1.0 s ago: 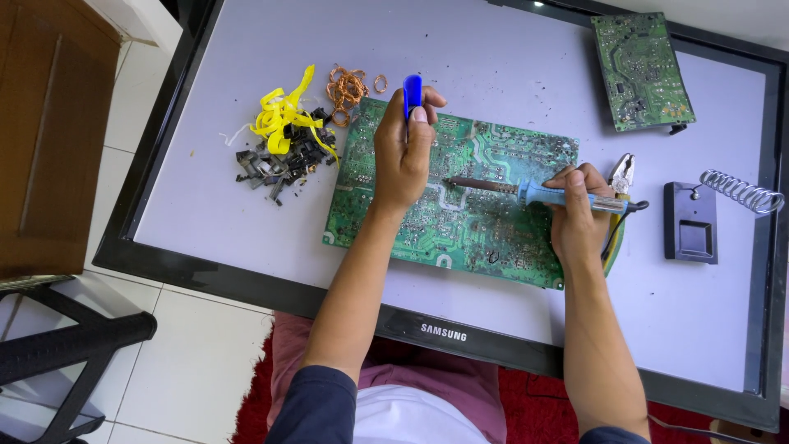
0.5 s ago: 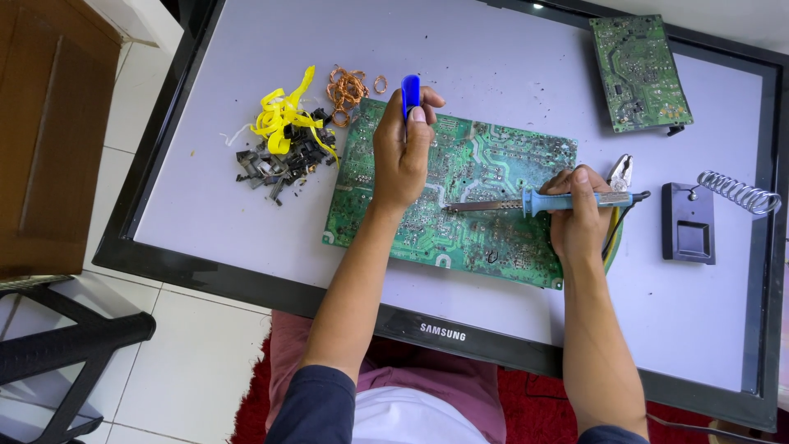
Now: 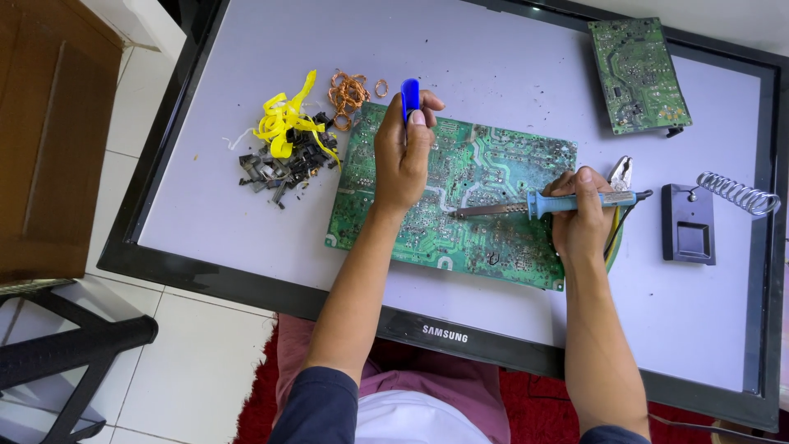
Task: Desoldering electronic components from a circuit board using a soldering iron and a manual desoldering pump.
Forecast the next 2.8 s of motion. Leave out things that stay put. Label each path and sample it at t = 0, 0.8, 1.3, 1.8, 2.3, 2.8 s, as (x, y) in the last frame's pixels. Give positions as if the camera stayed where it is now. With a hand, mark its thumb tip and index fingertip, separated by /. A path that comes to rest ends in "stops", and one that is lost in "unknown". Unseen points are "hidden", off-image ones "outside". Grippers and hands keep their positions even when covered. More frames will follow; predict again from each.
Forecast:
right hand: (582, 171)/(559, 198) (582, 169)/(555, 197) (587, 167)/(560, 196) (586, 165)/(558, 195) (567, 191)/(569, 217) (569, 190)/(584, 219)

